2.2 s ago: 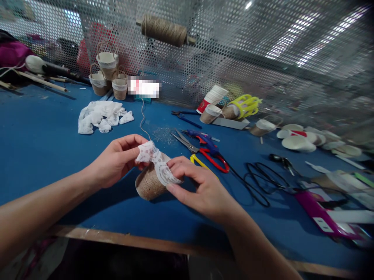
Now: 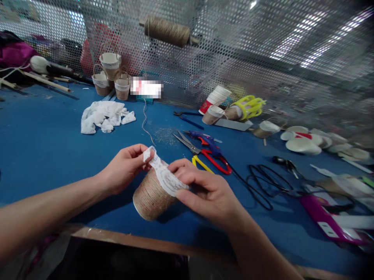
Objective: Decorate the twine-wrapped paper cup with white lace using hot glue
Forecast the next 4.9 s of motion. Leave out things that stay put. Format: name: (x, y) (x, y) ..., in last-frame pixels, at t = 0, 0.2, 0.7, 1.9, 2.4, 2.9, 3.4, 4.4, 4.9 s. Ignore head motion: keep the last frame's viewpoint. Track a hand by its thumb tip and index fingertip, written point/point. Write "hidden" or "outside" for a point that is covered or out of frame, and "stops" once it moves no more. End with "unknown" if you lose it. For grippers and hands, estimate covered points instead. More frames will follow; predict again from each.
twine-wrapped paper cup: (154, 194) (153, 195) (155, 199) (158, 184) (155, 190) (153, 198) (153, 196) (152, 179) (154, 178)
white lace strip: (164, 174) (163, 180) (161, 190) (162, 170) (162, 177) (162, 187) (162, 186) (162, 162) (161, 161)
left hand: (160, 151)/(151, 159) (163, 155)/(152, 163) (164, 160)/(156, 167) (154, 141)/(146, 153) (159, 150)/(148, 158) (164, 161)/(156, 166) (162, 160)/(159, 165) (157, 147)/(166, 165) (159, 153)/(160, 161)
right hand: (176, 191)/(179, 196) (173, 196)/(177, 204) (172, 207)/(168, 213) (175, 187)/(179, 196) (175, 193)/(177, 201) (176, 204)/(173, 210) (176, 202)/(173, 208) (174, 178)/(173, 178) (171, 175)/(170, 173)

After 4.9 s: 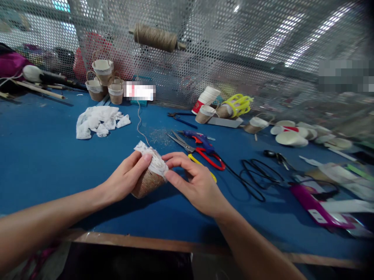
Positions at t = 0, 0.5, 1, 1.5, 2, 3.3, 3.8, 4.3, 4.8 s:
twine-wrapped paper cup: (149, 177) (151, 167) (152, 166) (151, 163) (149, 162) (146, 163) (143, 162) stops
white lace strip: (155, 161) (153, 161) (160, 179) (163, 176) (163, 172) (153, 178) (150, 173) stops
blue hot glue gun: (200, 140) (200, 140) (200, 140) (200, 140) (200, 140) (198, 138) (206, 135) (202, 163) (202, 164)
left hand: (153, 153)/(155, 161) (158, 170)/(153, 146) (156, 172)/(154, 145) (156, 172)/(154, 144) (151, 170)/(155, 145) (157, 176)/(150, 151) (153, 170)/(148, 149) (151, 171)/(151, 152) (151, 173)/(152, 154)
right hand: (165, 173)/(164, 172) (163, 175)/(163, 177) (167, 174)/(167, 176) (168, 172)/(166, 169) (167, 173)/(162, 158) (198, 137)/(199, 137) (200, 145)/(205, 150) (187, 173)/(193, 177) (186, 173)/(189, 174)

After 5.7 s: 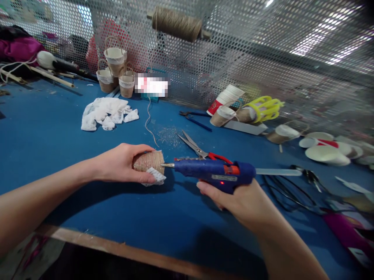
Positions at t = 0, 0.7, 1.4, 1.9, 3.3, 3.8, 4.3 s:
white lace strip: (155, 177) (156, 179) (158, 184) (159, 183) (158, 173) (160, 180) (162, 182)
left hand: (156, 179)/(158, 156) (156, 181)/(160, 156) (153, 181)/(161, 151) (155, 181)/(161, 150) (158, 175)/(157, 152) (157, 181)/(160, 150) (157, 182)/(162, 148)
right hand: (196, 182)/(199, 186) (195, 180)/(205, 189) (196, 178)/(221, 199) (197, 179)/(212, 194) (195, 184)/(209, 195) (196, 181)/(208, 195) (198, 178)/(211, 192)

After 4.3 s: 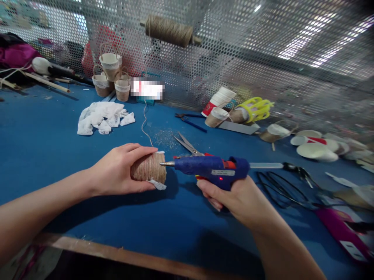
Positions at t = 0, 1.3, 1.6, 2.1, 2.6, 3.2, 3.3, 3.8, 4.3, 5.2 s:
twine-wrapped paper cup: (148, 169) (145, 160) (149, 169) (147, 163) (145, 162) (148, 163) (147, 163) (146, 161) (147, 174) (152, 191)
white lace strip: (158, 184) (154, 175) (158, 185) (156, 179) (156, 177) (159, 180) (158, 177) (158, 175) (159, 175) (158, 168)
blue hot glue gun: (216, 169) (218, 172) (218, 167) (216, 171) (215, 172) (228, 149) (231, 140) (209, 143) (212, 146) (212, 146)
left hand: (153, 184)/(157, 150) (154, 177)/(154, 150) (153, 185)/(157, 151) (157, 179)/(156, 154) (156, 179)/(154, 154) (155, 181)/(155, 147) (156, 179)/(154, 146) (160, 176)/(156, 152) (161, 175)/(157, 161) (152, 155)/(148, 155)
right hand: (193, 179)/(206, 192) (194, 182)/(203, 189) (195, 176)/(199, 187) (192, 181)/(197, 189) (192, 182)/(197, 188) (211, 158)/(212, 164) (217, 146)/(217, 153) (209, 142)/(211, 149) (168, 179)/(165, 180) (170, 181)/(170, 185)

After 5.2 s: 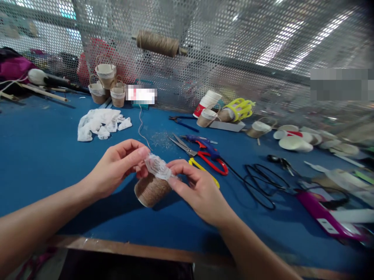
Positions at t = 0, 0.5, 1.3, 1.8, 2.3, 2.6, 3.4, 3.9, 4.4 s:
twine-wrapped paper cup: (153, 187) (153, 187) (155, 192) (154, 196) (151, 198) (148, 189) (150, 175) (151, 176) (148, 190)
white lace strip: (157, 166) (159, 169) (160, 178) (161, 180) (164, 179) (161, 176) (155, 166) (156, 168) (161, 178)
left hand: (152, 155)/(147, 155) (153, 160)/(145, 163) (156, 163)/(146, 167) (157, 164)/(146, 170) (158, 162)/(163, 173) (156, 159)/(159, 167) (164, 179)/(155, 161) (165, 175)/(156, 162) (163, 170)/(161, 166)
right hand: (169, 177)/(169, 181) (172, 179)/(171, 181) (175, 189)/(176, 191) (175, 190)/(176, 191) (176, 190)/(177, 192) (172, 190)/(171, 188) (165, 183)/(166, 186) (166, 184)/(166, 187) (168, 179)/(165, 185)

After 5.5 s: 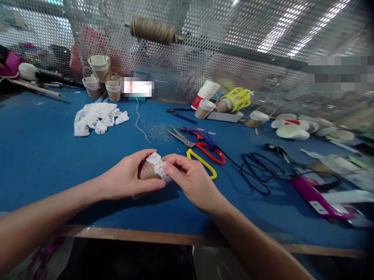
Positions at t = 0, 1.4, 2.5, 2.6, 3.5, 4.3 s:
twine-wrapped paper cup: (149, 173) (147, 166) (146, 174) (146, 173) (146, 172) (145, 169)
white lace strip: (157, 165) (155, 159) (157, 157) (156, 156) (154, 154) (153, 154)
left hand: (165, 178)/(157, 152) (163, 169)/(155, 153) (162, 164)/(157, 157) (161, 162)/(157, 157) (161, 161)/(156, 157) (162, 165)/(154, 150)
right hand: (163, 164)/(163, 173) (165, 162)/(165, 169) (169, 160)/(168, 163) (169, 161)/(167, 163) (169, 169)/(168, 164) (163, 165)/(164, 167)

